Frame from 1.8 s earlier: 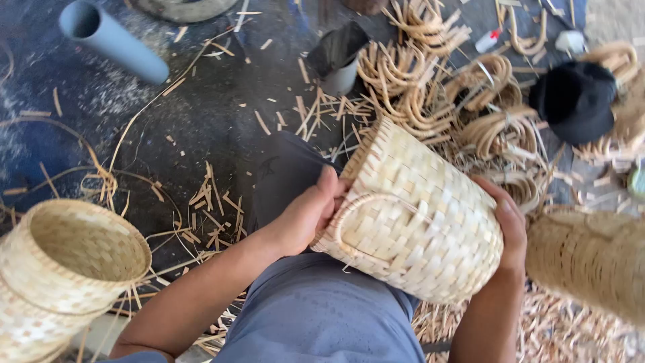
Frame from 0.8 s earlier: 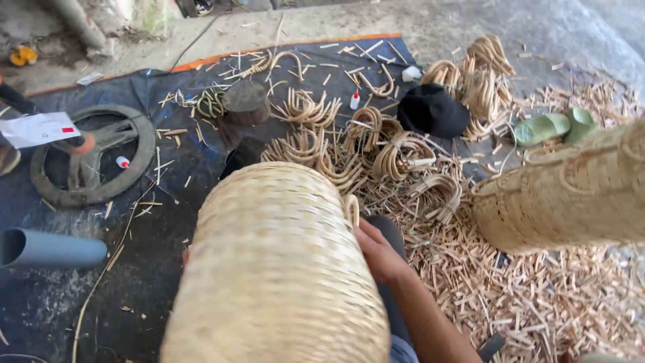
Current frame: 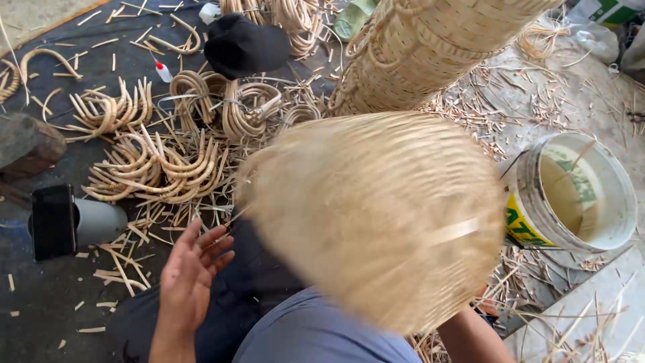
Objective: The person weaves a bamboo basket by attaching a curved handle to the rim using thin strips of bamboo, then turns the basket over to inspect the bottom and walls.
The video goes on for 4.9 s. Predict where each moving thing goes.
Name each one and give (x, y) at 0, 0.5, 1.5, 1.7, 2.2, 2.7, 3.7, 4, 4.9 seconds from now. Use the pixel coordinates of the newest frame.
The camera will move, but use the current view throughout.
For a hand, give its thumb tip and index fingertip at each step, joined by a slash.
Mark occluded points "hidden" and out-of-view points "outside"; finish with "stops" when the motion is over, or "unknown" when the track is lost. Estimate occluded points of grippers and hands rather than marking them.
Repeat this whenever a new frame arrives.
woven bamboo basket with handles: (373, 217) (451, 165) (331, 194) hidden hidden hidden (344, 196) stops
left hand: (190, 255)/(203, 227) (165, 308)/(156, 299) (131, 347)/(109, 350) outside outside outside outside outside outside
right hand: (403, 232)/(388, 226) (442, 222)/(431, 212) (334, 203)/(336, 204) (262, 206)/(267, 205) (217, 222)/(224, 218) outside outside outside (180, 175)/(176, 168)

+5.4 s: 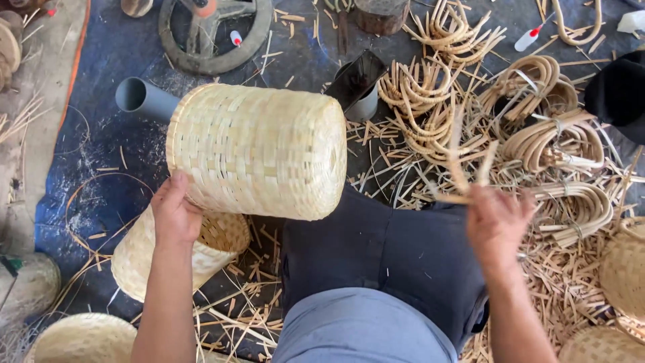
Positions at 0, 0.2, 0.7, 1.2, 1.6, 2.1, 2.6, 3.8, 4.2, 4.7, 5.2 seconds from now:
pale woven bamboo basket: (257, 151) (260, 153) (272, 191) (292, 205) (306, 206) (316, 209) (321, 236) (326, 248) stops
curved bamboo handle: (462, 187) (405, 207) (416, 210) (396, 203) (402, 216) (422, 237) (511, 210) (361, 156) (362, 155) (361, 158) (363, 160)
left hand: (177, 175)/(189, 172) (177, 181)/(191, 169) (177, 201)/(198, 181) (208, 212)/(203, 178) (220, 196)/(214, 165) (261, 153)/(250, 165) (281, 167)/(259, 172) (319, 211)/(311, 164) (320, 209)/(312, 162) (323, 213)/(310, 163) (324, 215)/(313, 161)
right hand: (474, 197)/(473, 191) (421, 213)/(419, 204) (409, 223)/(421, 218) (353, 252)/(382, 190) (351, 278)/(390, 203) (362, 288)/(408, 220) (511, 210)/(508, 192) (371, 160)/(359, 148) stops

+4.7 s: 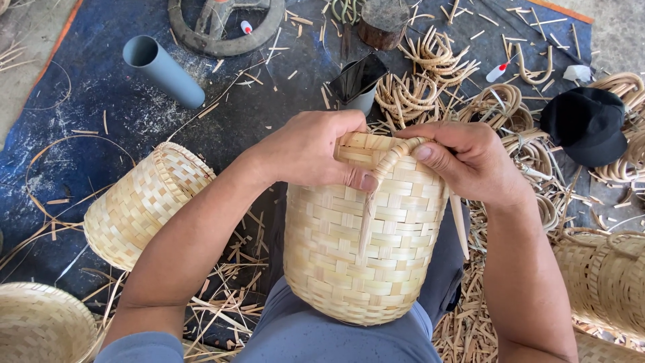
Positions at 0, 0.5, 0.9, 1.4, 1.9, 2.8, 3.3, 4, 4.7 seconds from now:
pale woven bamboo basket: (363, 230) (363, 231) (366, 232) (366, 238) (362, 240) (374, 230) stops
curved bamboo handle: (408, 147) (412, 148) (437, 121) (428, 138) (408, 169) (404, 151) (404, 152) (406, 146) (384, 132)
left hand: (372, 194)/(353, 150) (375, 196)/(356, 149) (378, 199)/(350, 150) (380, 197)/(350, 156) (377, 156)/(359, 152) (392, 148)/(394, 118) (400, 149)/(399, 143) (394, 125)/(405, 141) (366, 117)/(394, 146)
right hand: (418, 150)/(404, 137) (417, 150)/(404, 137) (448, 126)/(443, 103) (437, 145)/(433, 124) (413, 177)/(401, 156) (427, 244)/(442, 137) (407, 248)/(446, 143) (419, 169)/(433, 162) (401, 149)/(421, 139)

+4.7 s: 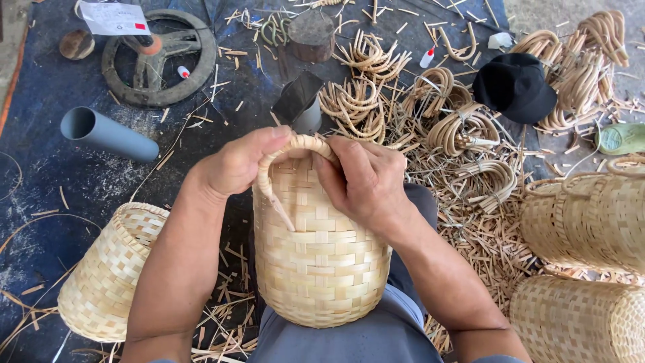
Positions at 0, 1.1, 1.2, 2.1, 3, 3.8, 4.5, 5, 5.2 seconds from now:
curved bamboo handle: (300, 142) (338, 151) (332, 142) (349, 152) (355, 148) (358, 154) stops
left hand: (281, 132)/(320, 151) (323, 133)/(322, 157) (320, 131)/(324, 151) (320, 218)/(351, 151) (322, 208)/(344, 154) (329, 217)/(341, 158) (330, 219)/(332, 170) (333, 214)/(329, 165) (333, 217)/(327, 167)
right hand: (318, 154)/(329, 141) (347, 172)/(360, 153) (348, 170)/(359, 148) (361, 149)/(358, 142) (372, 144)/(367, 138) (368, 150)/(364, 149) (373, 151)/(368, 150) (377, 150)/(369, 143) (378, 154)/(368, 148)

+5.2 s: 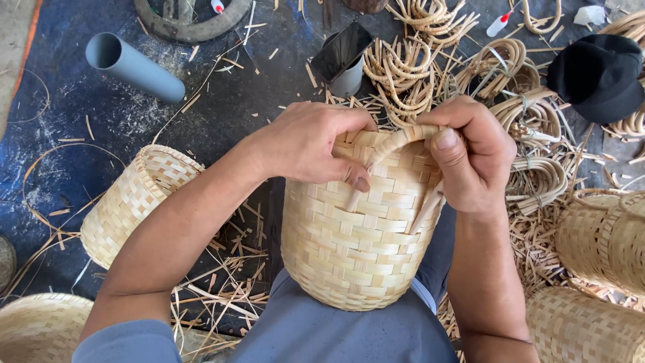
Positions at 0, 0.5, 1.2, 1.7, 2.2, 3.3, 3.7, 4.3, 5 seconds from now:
pale woven bamboo basket: (360, 222) (360, 224) (377, 214) (386, 208) (357, 216) (340, 222) (341, 219) (350, 149) (334, 229)
curved bamboo handle: (413, 133) (399, 136) (402, 128) (414, 132) (395, 150) (393, 150) (381, 154) (308, 71) (375, 142)
left hand: (368, 194)/(369, 138) (360, 202)/(366, 141) (354, 191)/(361, 131) (358, 192)/(369, 129) (361, 209)/(361, 141) (354, 217)/(359, 134) (343, 218)/(360, 131) (308, 166)/(275, 131) (342, 222)/(334, 138)
right hand: (440, 133)/(426, 124) (407, 132)/(398, 128) (412, 136)/(428, 108) (430, 142)/(443, 119) (395, 156)/(385, 143) (394, 156)/(391, 139) (374, 168)/(366, 152) (455, 176)/(453, 134) (362, 165)/(356, 134)

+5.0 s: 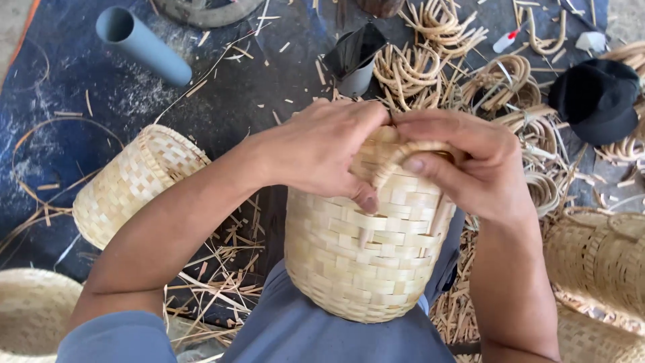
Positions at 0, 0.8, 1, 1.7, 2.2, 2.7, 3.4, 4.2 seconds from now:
pale woven bamboo basket: (365, 227) (370, 226) (368, 225) (372, 229) (372, 233) (376, 230) (375, 231) (402, 230)
curved bamboo handle: (418, 147) (442, 146) (439, 144) (446, 150) (449, 151) (448, 158) (436, 165) (433, 154)
left hand: (371, 221)/(374, 138) (397, 206)/(384, 139) (388, 212)/(387, 138) (383, 225)/(377, 149) (390, 219)/(375, 151) (398, 223)/(381, 152) (380, 231)/(379, 151) (370, 222)/(381, 142)
right hand: (404, 168)/(403, 137) (430, 156)/(437, 133) (425, 159)/(432, 137) (433, 165)/(436, 146) (440, 162)/(442, 146) (435, 168)/(443, 152) (413, 183)/(415, 163) (432, 163)/(461, 154)

